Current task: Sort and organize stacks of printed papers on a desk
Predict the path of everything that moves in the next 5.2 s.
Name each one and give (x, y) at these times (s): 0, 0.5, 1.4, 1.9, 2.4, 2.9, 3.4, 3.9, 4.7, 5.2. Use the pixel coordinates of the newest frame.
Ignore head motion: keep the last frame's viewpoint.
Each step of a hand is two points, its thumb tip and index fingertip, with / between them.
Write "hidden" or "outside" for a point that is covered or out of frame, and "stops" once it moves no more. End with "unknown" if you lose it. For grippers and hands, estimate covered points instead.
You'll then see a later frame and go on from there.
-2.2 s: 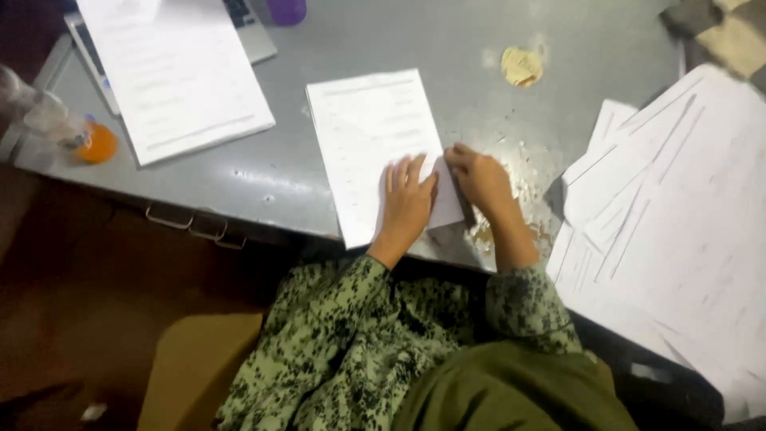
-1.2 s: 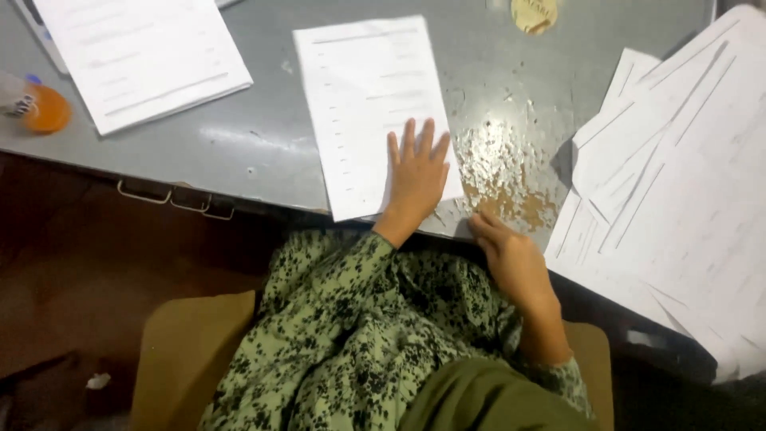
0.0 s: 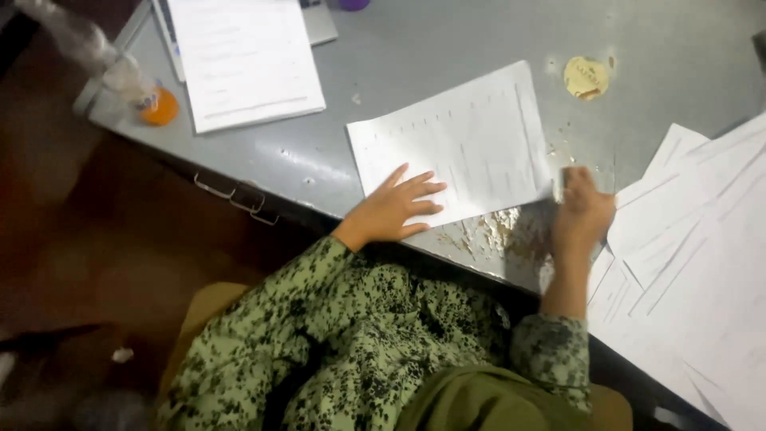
folded printed paper booklet: (452, 148) (441, 161) (442, 158) (448, 162) (444, 174) (387, 243) (404, 175) (482, 143) (391, 180) (401, 167)
wooden block: (563, 189) (452, 200) (445, 131) (450, 180) (586, 195) (578, 209) stops
left hand: (431, 229)/(440, 212) (404, 250)/(395, 209) (411, 253)/(399, 204) (406, 252)/(400, 204) (379, 237)/(395, 207) (320, 255)/(327, 255) (246, 161)/(235, 130) (284, 155)/(309, 163) (335, 195)/(328, 177) (312, 178)/(314, 167)
right hand: (566, 184)/(565, 178) (395, 191)/(389, 182) (429, 134)/(428, 119) (442, 193)/(438, 167) (582, 196)/(579, 205) (507, 330)/(474, 264) (461, 230)/(467, 221) (483, 245)/(483, 231) (388, 276)/(375, 285) (407, 268)/(411, 260)

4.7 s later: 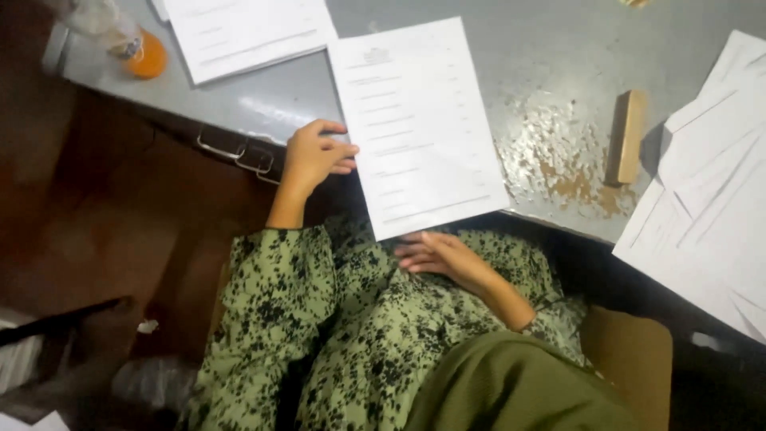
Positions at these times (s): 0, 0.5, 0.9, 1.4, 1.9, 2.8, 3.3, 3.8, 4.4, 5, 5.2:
folded printed paper booklet: (416, 127) (419, 115) (290, 12) outside outside outside stops
wooden block: (627, 136) (627, 136) (627, 136) (627, 136) (627, 136) (627, 136) (627, 136) (627, 136) (625, 158) (623, 178) (622, 185)
large printed paper sheet: (730, 186) (730, 186) (730, 186) (730, 186) (730, 186) (730, 186) (730, 186) outside (553, 111) (459, 93) (467, 89)
left hand: (356, 150)/(344, 131) (331, 132)/(330, 119) (196, 107)/(175, 88) (207, 99)/(184, 76) (225, 98)/(190, 74) (219, 103)/(176, 77) unknown
right hand: (422, 234)/(406, 243) (442, 224)/(445, 215) (335, 108)/(343, 92) (278, 65)/(287, 58) (266, 61)/(275, 59) (548, 147)/(545, 128) (661, 231)/(682, 233) (737, 240)/(741, 234) (441, 265)/(435, 260) (672, 226)/(711, 193) (603, 198)/(661, 181)

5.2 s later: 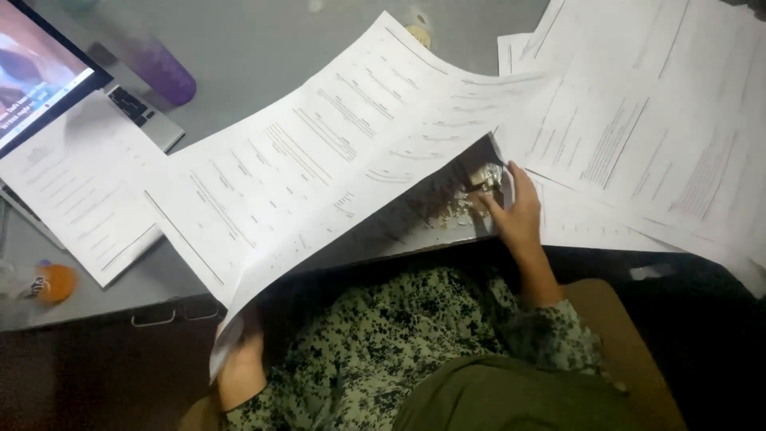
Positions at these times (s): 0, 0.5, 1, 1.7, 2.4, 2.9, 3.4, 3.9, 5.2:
wooden block: (491, 177) (538, 131) (580, 149) stops
large printed paper sheet: (335, 168) (334, 179) (356, 190) (378, 179) (325, 200) (334, 202) (332, 201) (329, 200) (230, 130)
left hand: (244, 308)/(240, 304) (258, 302)/(258, 290) (254, 297)/(247, 279) (257, 306)/(252, 291) (266, 260)/(259, 249) (268, 262)/(262, 248) (268, 263)/(261, 248) (257, 254)/(263, 248) (234, 201)/(223, 191)
right hand: (479, 196)/(511, 160) (544, 161)/(550, 148) (531, 146)/(515, 189) (528, 135)/(529, 125) (363, 323)/(336, 319) (364, 314)/(338, 314) (361, 312)/(335, 315) (358, 315)/(334, 317) (390, 347)/(375, 325)

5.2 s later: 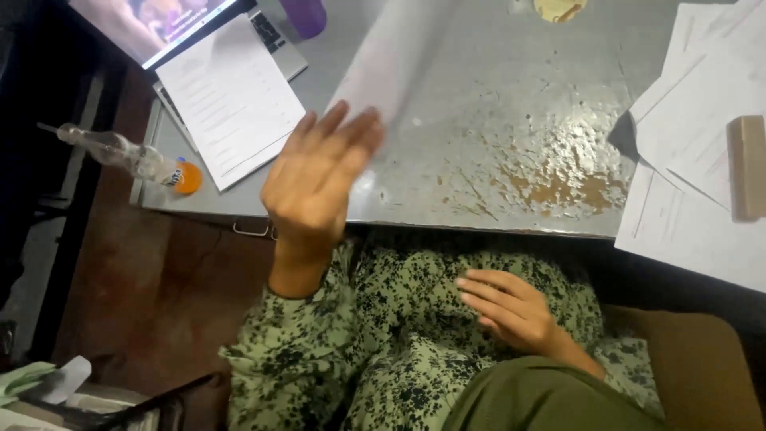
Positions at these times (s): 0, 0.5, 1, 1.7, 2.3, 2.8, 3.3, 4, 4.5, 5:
large printed paper sheet: (385, 66) (447, 157) (447, 159) (441, 158) (444, 150) (443, 149) (443, 142) stops
left hand: (373, 137)/(370, 124) (428, 243)/(436, 239) (419, 252)/(422, 247) (409, 243)/(412, 237) (427, 232)/(418, 225) (432, 231)/(434, 235) stops
right hand: (472, 319)/(462, 293) (466, 251)/(460, 232) (462, 250)/(458, 229) (459, 262)/(467, 211) (453, 235)/(436, 230) (449, 225)/(445, 224) (456, 225)/(453, 222) stops

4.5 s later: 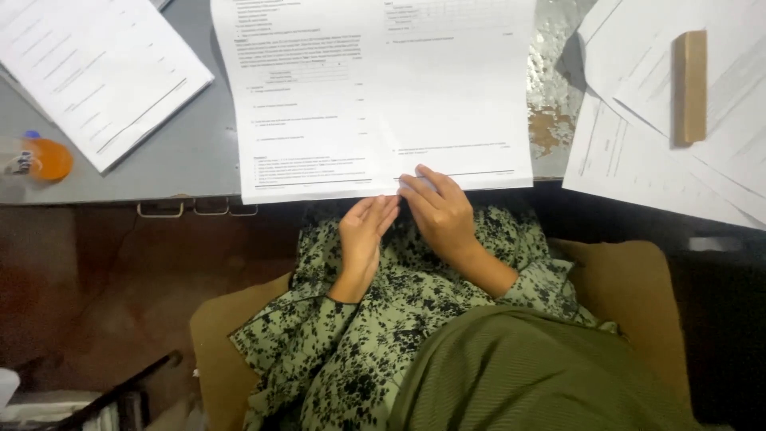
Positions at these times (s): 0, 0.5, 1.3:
large printed paper sheet: (381, 89) (384, 87) (420, 80)
left hand: (383, 196)/(384, 195) (382, 197)/(385, 197) (316, 90)/(311, 83)
right hand: (405, 191)/(401, 190) (407, 192)/(400, 190) (362, 152)/(344, 109)

